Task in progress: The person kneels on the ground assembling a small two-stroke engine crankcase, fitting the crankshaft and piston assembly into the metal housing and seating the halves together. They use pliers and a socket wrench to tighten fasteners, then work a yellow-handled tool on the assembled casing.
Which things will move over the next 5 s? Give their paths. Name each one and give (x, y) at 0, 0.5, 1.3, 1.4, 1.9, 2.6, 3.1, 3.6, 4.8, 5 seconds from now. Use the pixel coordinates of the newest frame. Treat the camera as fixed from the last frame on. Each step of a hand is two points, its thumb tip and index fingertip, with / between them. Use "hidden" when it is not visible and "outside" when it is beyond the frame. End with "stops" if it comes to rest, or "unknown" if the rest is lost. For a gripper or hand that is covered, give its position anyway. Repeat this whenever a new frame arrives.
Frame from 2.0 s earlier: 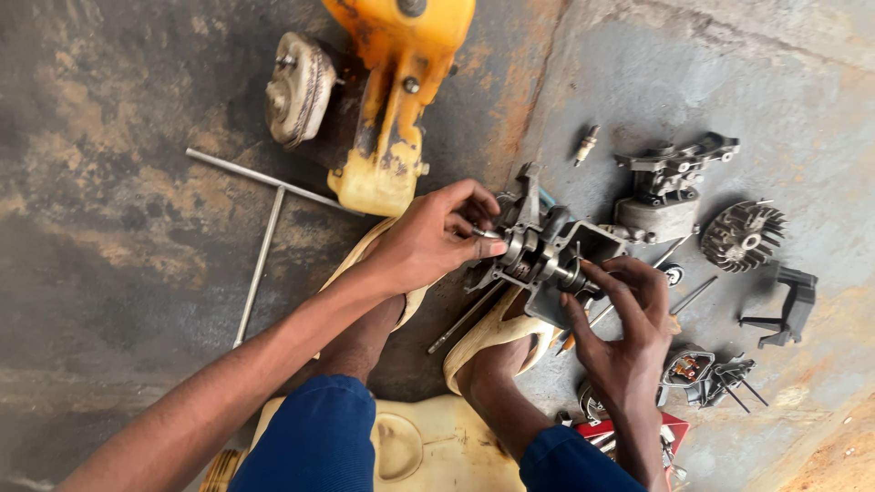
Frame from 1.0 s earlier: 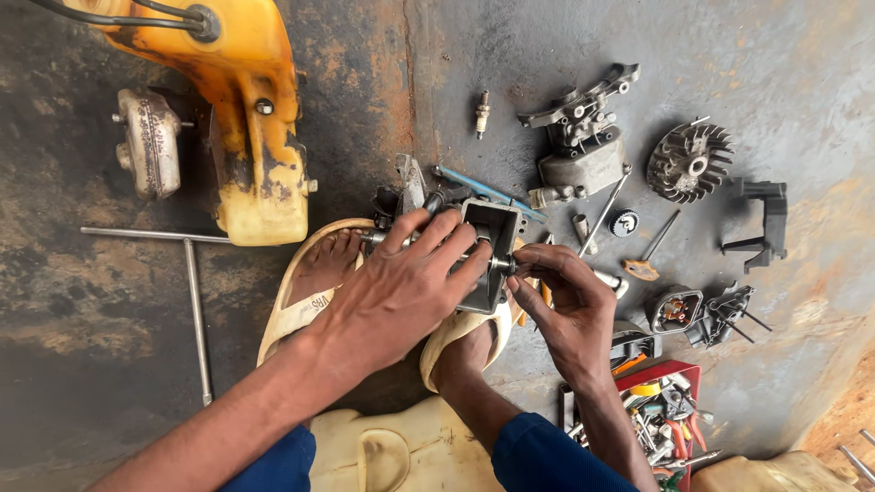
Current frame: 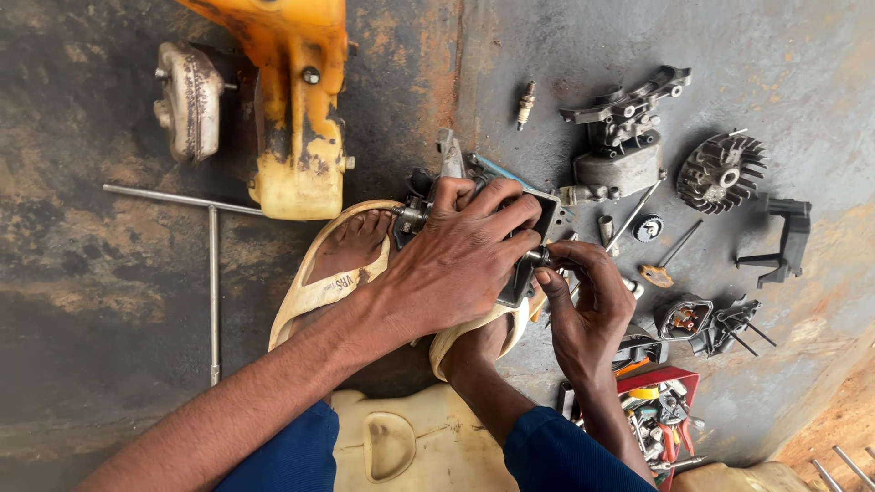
left hand: (509, 269)/(527, 241) (514, 303)/(530, 238) (525, 312)/(524, 230) (526, 311)/(526, 230) (522, 307)/(527, 234) (525, 312)/(530, 239) (525, 308)/(537, 236) (471, 253)/(459, 206) (453, 251)/(459, 221) (460, 259)/(463, 227)
right hand: (537, 272)/(554, 248) (538, 264)/(553, 256) (542, 284)/(559, 254) (543, 283)/(559, 255) (548, 282)/(558, 251) (547, 278)/(562, 254) (542, 273)/(578, 243) (572, 260)/(575, 241) (532, 278)/(543, 254) (533, 281)/(539, 263)

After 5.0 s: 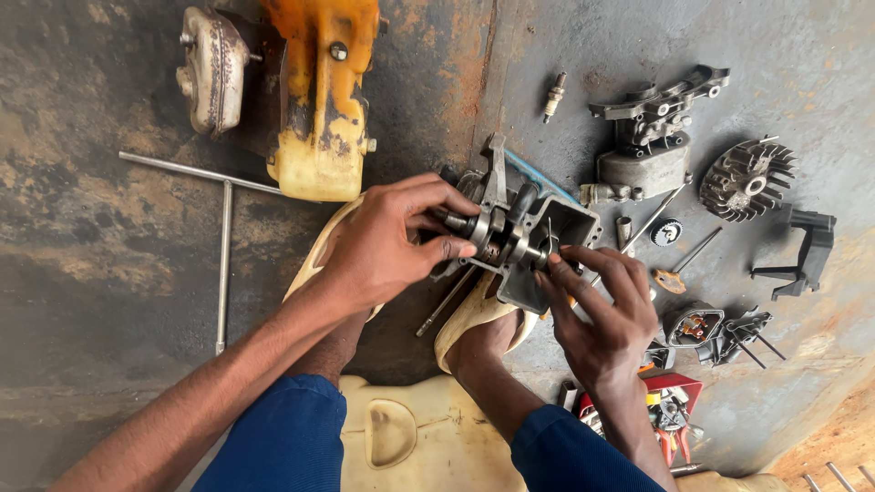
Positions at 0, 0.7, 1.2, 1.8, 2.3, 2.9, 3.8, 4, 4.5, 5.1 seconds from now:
open engine crankcase with crankshaft: (526, 241) (521, 254) (514, 245) (514, 242) (510, 240) (505, 238) (503, 237) (505, 238) (549, 240) (549, 240)
grey metal crankcase cover with flange: (649, 135) (649, 135) (649, 135) (649, 135) (649, 135) (649, 135) (648, 129) (648, 130) (726, 159) (581, 372)
left hand: (473, 249)/(479, 217) (465, 270)/(466, 234) (442, 246)/(449, 215) (436, 216)/(445, 202) (437, 214)/(438, 210) (404, 228)/(411, 203) (394, 230)/(406, 196) (390, 227)/(394, 198) (471, 225)/(479, 154) (434, 439)/(571, 295)
right hand: (546, 277)/(554, 259) (543, 270)/(556, 260) (540, 274)/(547, 253) (570, 284)/(590, 251) (590, 307)/(600, 291) (605, 250)/(612, 233) (626, 194)/(637, 127) (633, 183)/(633, 125) (707, 235)/(711, 183) (608, 409)/(585, 374)

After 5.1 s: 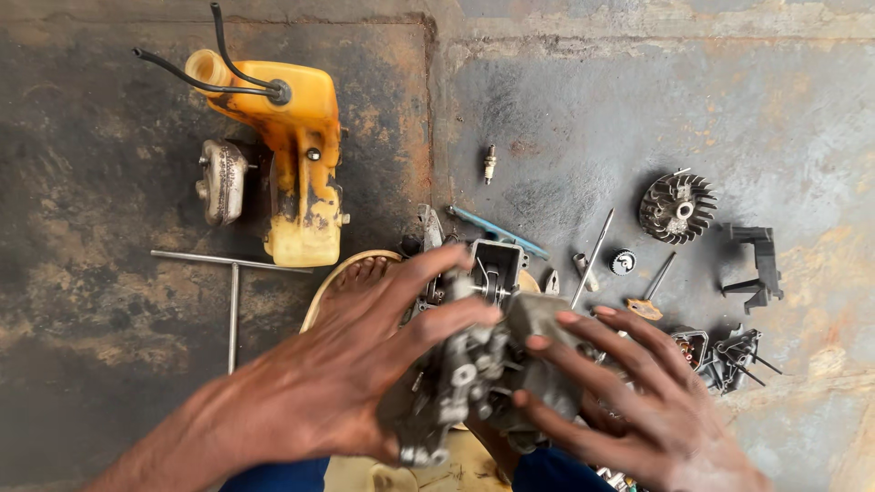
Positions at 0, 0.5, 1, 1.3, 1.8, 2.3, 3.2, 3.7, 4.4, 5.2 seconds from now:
open engine crankcase with crankshaft: (481, 271) (481, 271) (481, 271) (481, 271) (434, 271) (417, 278) (417, 278) hidden hidden hidden
grey metal crankcase cover with flange: (499, 369) (494, 356) (526, 338) (573, 325) (508, 301) (481, 285) (477, 288) (479, 294) (472, 289) (470, 285)
left hand: (411, 469)/(487, 310) (415, 464)/(471, 331) (466, 425)/(552, 302) (454, 336)/(522, 246) (464, 220)/(479, 201) (458, 201)/(471, 190) (443, 333)/(442, 211) (426, 372)/(444, 230) (416, 364)/(437, 228) (410, 350)/(435, 223)
right hand: (571, 427)/(532, 388) (504, 438)/(549, 314) (532, 387)/(562, 296) (555, 393)/(604, 298) (517, 363)/(526, 281) (501, 348)/(501, 269) (531, 379)/(540, 248) (509, 378)/(527, 255) (505, 374)/(522, 270) (496, 382)/(538, 259)

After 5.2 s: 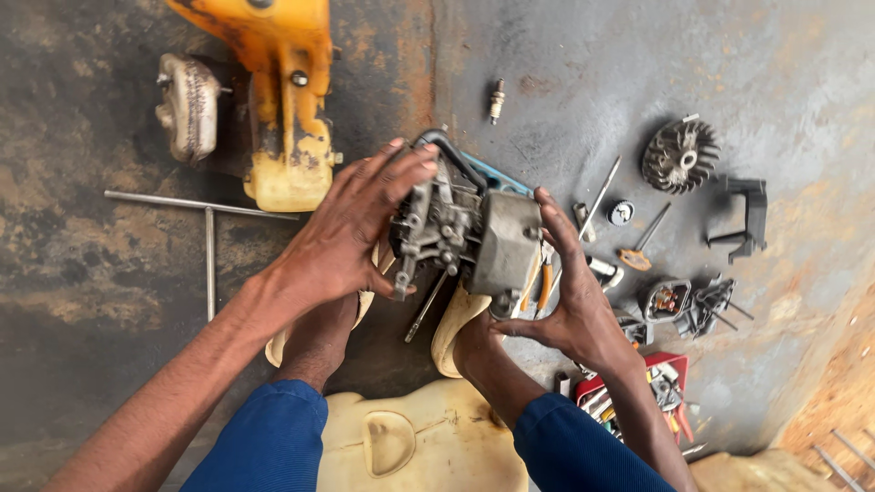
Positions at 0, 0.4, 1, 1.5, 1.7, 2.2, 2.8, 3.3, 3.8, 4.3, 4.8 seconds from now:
grey metal crankcase cover with flange: (472, 232) (471, 231) (487, 229) (476, 235) (492, 242) (471, 225) (468, 226) (474, 230) stops
left hand: (402, 301)/(434, 163) (407, 289)/(433, 148) (365, 297)/(418, 136) (357, 270)/(418, 147) (379, 246)/(462, 160) (376, 192)/(490, 145) (428, 267)/(385, 242) (427, 277)/(395, 254) (340, 253)/(333, 253) (290, 268)/(278, 270) (368, 247)/(365, 243)
right hand: (491, 331)/(543, 205) (503, 322)/(551, 204) (480, 312)/(518, 209) (463, 321)/(501, 229) (448, 337)/(506, 262) (482, 276)/(487, 231) (489, 276)/(491, 227) (558, 253)/(559, 231) (580, 305)/(581, 297) (645, 284)/(651, 269) (627, 273)/(630, 241)

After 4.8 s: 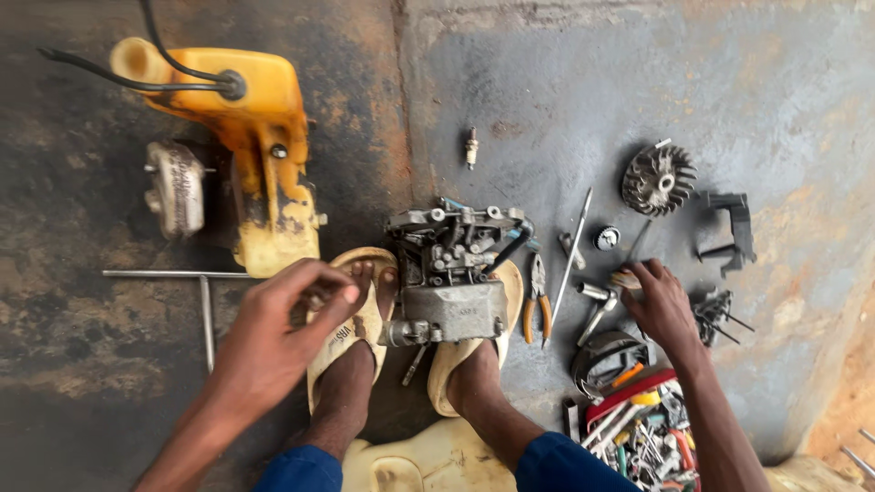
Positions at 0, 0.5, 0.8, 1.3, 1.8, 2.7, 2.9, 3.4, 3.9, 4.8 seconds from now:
grey metal crankcase cover with flange: (454, 277) (454, 277) (456, 282) (455, 283) (458, 289) (470, 289) stops
yellow T-handle driver: (630, 269) (699, 285) (570, 233) (550, 238) (523, 213) (528, 207) (532, 197) (508, 209) (545, 213) (525, 206)
left hand: (355, 300)/(354, 295) (475, 270)/(484, 223) (474, 247)/(497, 203) (471, 246)/(497, 205) (509, 235)/(506, 211) (496, 218)/(507, 210) (491, 226)/(507, 210) (492, 226)/(502, 207) (493, 232)/(510, 210) (475, 225)/(497, 207)
right hand: (621, 291)/(621, 258) (694, 293)/(689, 282) (585, 260)/(572, 212) (573, 268)/(552, 228) (501, 233)/(492, 210) (512, 239)/(496, 205) (516, 226)/(505, 151) (532, 189)/(564, 200) (506, 223)/(505, 188) (519, 211)/(560, 220)

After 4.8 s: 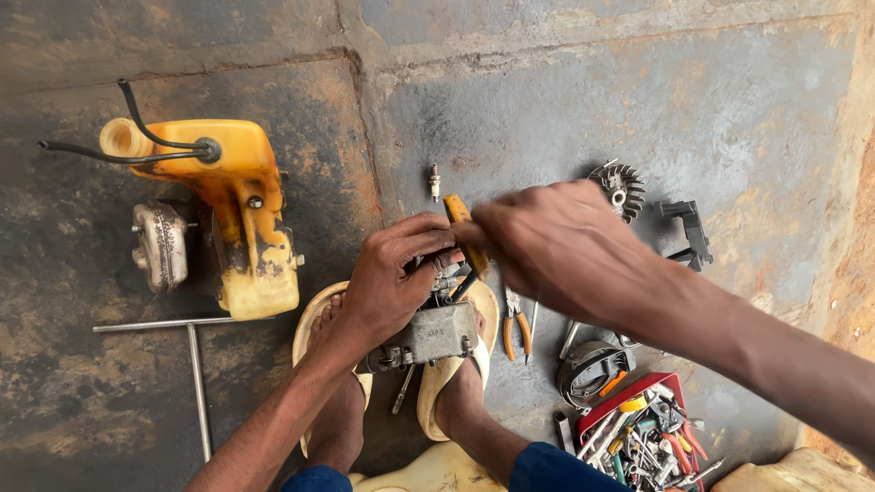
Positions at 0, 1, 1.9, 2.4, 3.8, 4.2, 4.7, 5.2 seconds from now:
yellow T-handle driver: (466, 236) (469, 235) (462, 250) (468, 240) (466, 238) (461, 237) (457, 247) (448, 222)
left hand: (442, 255)/(460, 236) (453, 258)/(463, 239) (429, 263)/(457, 236) (444, 258)/(455, 245) (444, 258)/(452, 245) (443, 256)/(450, 241) (427, 260)/(450, 233) (444, 237)/(442, 221)
right hand: (475, 239)/(514, 244) (494, 235)/(532, 253) (468, 265)/(486, 229) (483, 235)/(511, 238) (473, 237)/(525, 246) (498, 225)/(490, 210) (441, 259)/(460, 224) (467, 231)/(483, 228)

